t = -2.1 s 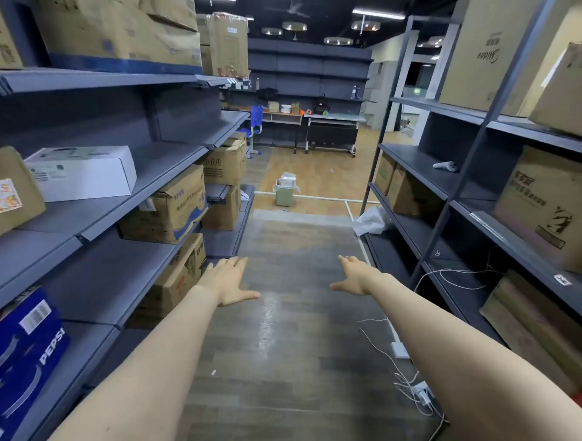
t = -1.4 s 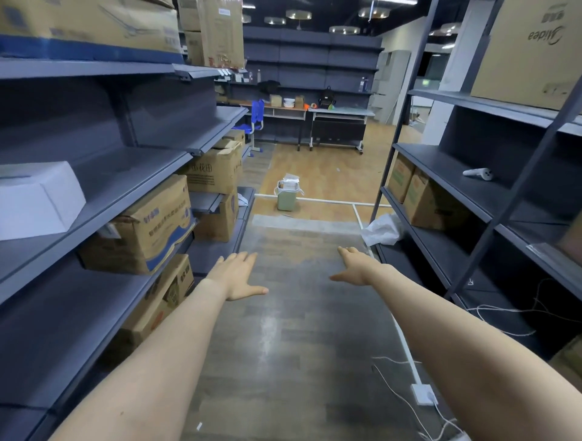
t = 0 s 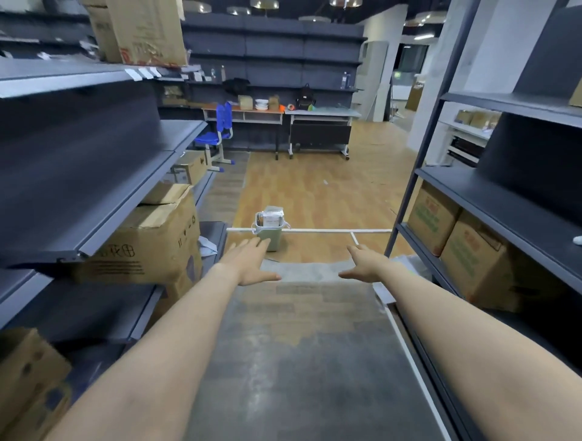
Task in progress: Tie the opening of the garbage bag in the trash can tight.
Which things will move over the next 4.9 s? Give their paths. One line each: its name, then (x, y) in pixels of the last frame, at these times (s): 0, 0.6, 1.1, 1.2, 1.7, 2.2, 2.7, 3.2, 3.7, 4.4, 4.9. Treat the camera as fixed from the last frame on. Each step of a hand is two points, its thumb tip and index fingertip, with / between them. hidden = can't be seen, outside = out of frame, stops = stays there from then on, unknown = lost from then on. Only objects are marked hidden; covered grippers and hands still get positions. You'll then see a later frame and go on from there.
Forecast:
left hand: (282, 275)/(268, 236) (283, 205)/(272, 190) (270, 169)/(261, 158) (271, 166)/(263, 155) (281, 163)/(272, 157) (280, 174)/(272, 171) (275, 210)/(268, 206) (267, 232)/(265, 227) (264, 231)/(266, 231) (271, 232)/(267, 230) (264, 232)/(262, 233)
right hand: (338, 272)/(348, 245) (323, 203)/(329, 189) (297, 168)/(302, 159) (297, 165)/(302, 157) (300, 163)/(303, 158) (294, 177)/(294, 174) (287, 208)/(288, 204) (283, 231)/(284, 222) (282, 228)/(283, 222) (281, 227)/(281, 226) (282, 227)/(281, 228)

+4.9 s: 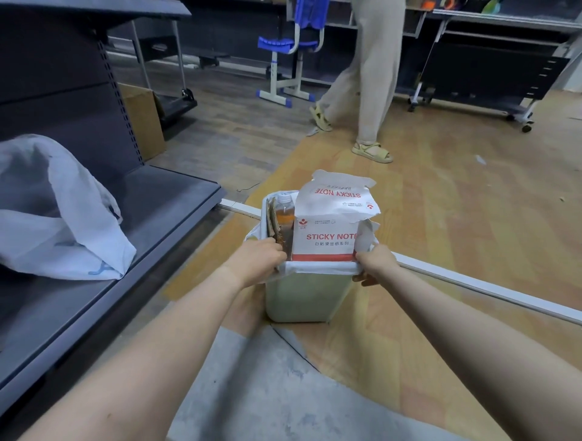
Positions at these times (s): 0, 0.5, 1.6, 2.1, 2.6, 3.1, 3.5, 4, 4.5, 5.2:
white plastic garbage bag: (316, 258) (330, 260) (327, 265) (328, 270) (328, 270) (332, 269) (332, 270) (334, 268) (346, 257) (341, 260)
pale green trash can: (307, 293) (326, 293) (323, 299) stops
white and red sticky note box: (329, 227) (329, 227) (339, 228) (340, 236) (344, 243) (343, 244) (340, 248) (343, 250) stops
left hand: (285, 262)/(275, 262) (299, 294)/(305, 284) (276, 279)/(294, 276) (329, 217)/(331, 201) (344, 238)/(334, 222) (338, 236)/(338, 218) (321, 231)/(334, 220) (349, 246)/(345, 209) (346, 243)/(345, 211) (334, 239)/(345, 209)
right hand: (363, 257)/(360, 261) (392, 228)/(408, 209) (316, 230)/(313, 213) (323, 237)/(323, 223) (398, 244)/(403, 253) (381, 230)/(377, 235) (393, 258)/(384, 254) (388, 231)/(377, 238) (404, 209)/(402, 209) (374, 224)/(380, 238)

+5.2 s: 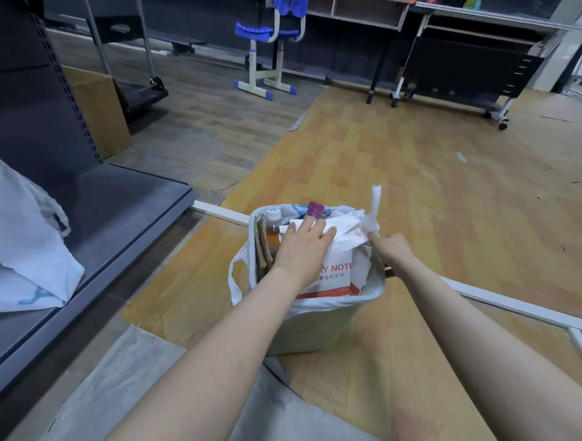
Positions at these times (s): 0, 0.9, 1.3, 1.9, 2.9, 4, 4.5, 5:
white plastic garbage bag: (327, 277) (335, 269) (316, 281) (302, 280) (318, 261) (312, 283) (311, 278) (321, 291)
white and red sticky note box: (331, 264) (332, 245) (314, 264) (311, 262) (319, 258) (323, 271) (320, 269) (336, 279)
left hand: (319, 255)/(333, 220) (353, 273)/(347, 222) (266, 332)/(287, 282) (227, 270)/(233, 283) (318, 323)/(309, 233) (324, 304)/(318, 238) (315, 302)/(318, 238) (338, 309)/(330, 247)
right hand: (365, 236)/(370, 251) (365, 235)/(360, 235) (309, 234)/(312, 211) (289, 239)/(289, 220) (361, 220)/(384, 220) (365, 284)/(367, 288) (373, 257)/(360, 244) (381, 257)/(372, 283)

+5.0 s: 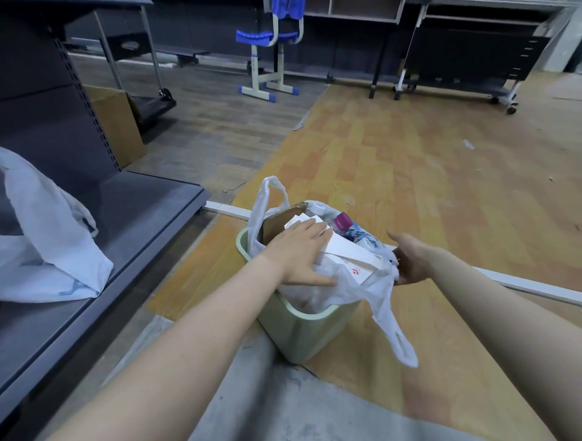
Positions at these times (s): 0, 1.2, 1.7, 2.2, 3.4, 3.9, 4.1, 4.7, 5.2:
white plastic garbage bag: (327, 273) (320, 271) (319, 271) (314, 264) (310, 254) (311, 260) (311, 260) (323, 241) (322, 244)
white and red sticky note box: (338, 256) (330, 251) (326, 250) (325, 249) (330, 248) (304, 233) (329, 250) (324, 246) (314, 241)
left hand: (340, 281)/(332, 229) (348, 266)/(328, 236) (342, 268)/(332, 228) (342, 266)/(332, 226) (341, 268)/(335, 224) (323, 257)/(324, 229) (320, 269)/(323, 233) (362, 300)/(335, 261) (333, 245)/(318, 259)
right hand: (382, 238)/(375, 263) (329, 201)/(336, 205) (337, 196)/(337, 194) (313, 182)/(306, 184) (258, 175)/(270, 176) (316, 273)/(317, 222) (373, 305)/(374, 254) (435, 209)/(418, 219) (373, 202)/(392, 140)

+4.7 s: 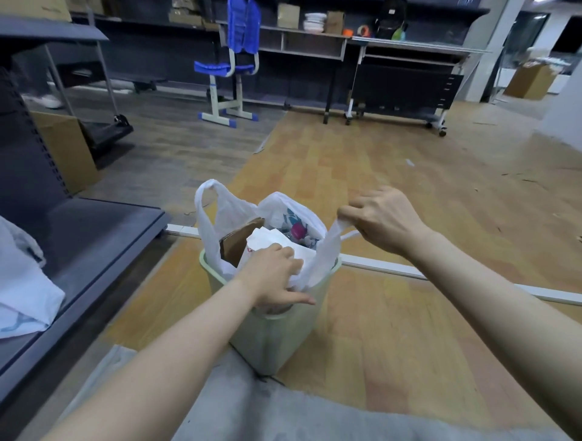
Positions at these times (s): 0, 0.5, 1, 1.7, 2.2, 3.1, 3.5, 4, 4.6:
white plastic garbage bag: (273, 246) (272, 249) (264, 250) (281, 261) (277, 257) (292, 280) (292, 283) stops
white and red sticky note box: (277, 253) (269, 250) (266, 246) (296, 293) stops
left hand: (315, 299)/(292, 268) (287, 253)/(276, 267) (299, 262)/(291, 260) (278, 251)/(268, 225) (240, 183)/(243, 195) (291, 232)/(299, 211) (288, 237)/(291, 224) (283, 242)/(286, 230) (285, 264)/(282, 274)
right hand: (365, 214)/(355, 224) (316, 211)/(328, 160) (294, 193)/(300, 234) (282, 208)/(290, 238) (293, 197)/(299, 209) (291, 227)/(287, 224) (286, 245)/(286, 254) (283, 231)/(298, 244) (287, 217)/(269, 223)

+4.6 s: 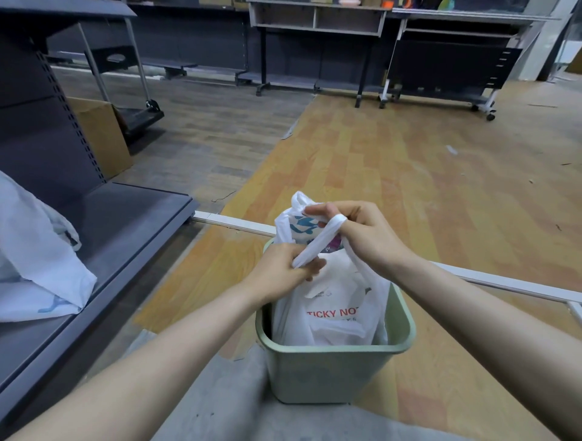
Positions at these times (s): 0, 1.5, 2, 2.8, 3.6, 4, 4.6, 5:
white plastic garbage bag: (329, 291) (338, 285) (334, 302) (353, 253) (359, 257) (355, 251) (359, 269) (363, 276)
left hand: (318, 263)/(314, 274) (326, 225)/(311, 228) (339, 352)/(275, 256) (351, 311)/(278, 227) (375, 141)/(362, 156) (331, 150)/(317, 162) (291, 210)/(275, 224) (328, 161)/(342, 187)
right hand: (324, 211)/(304, 217) (354, 204)/(342, 224) (353, 216)/(334, 228) (387, 156)/(366, 147) (402, 147)/(392, 147) (415, 169)/(429, 183) (434, 238)/(456, 252) (425, 185)/(433, 204)

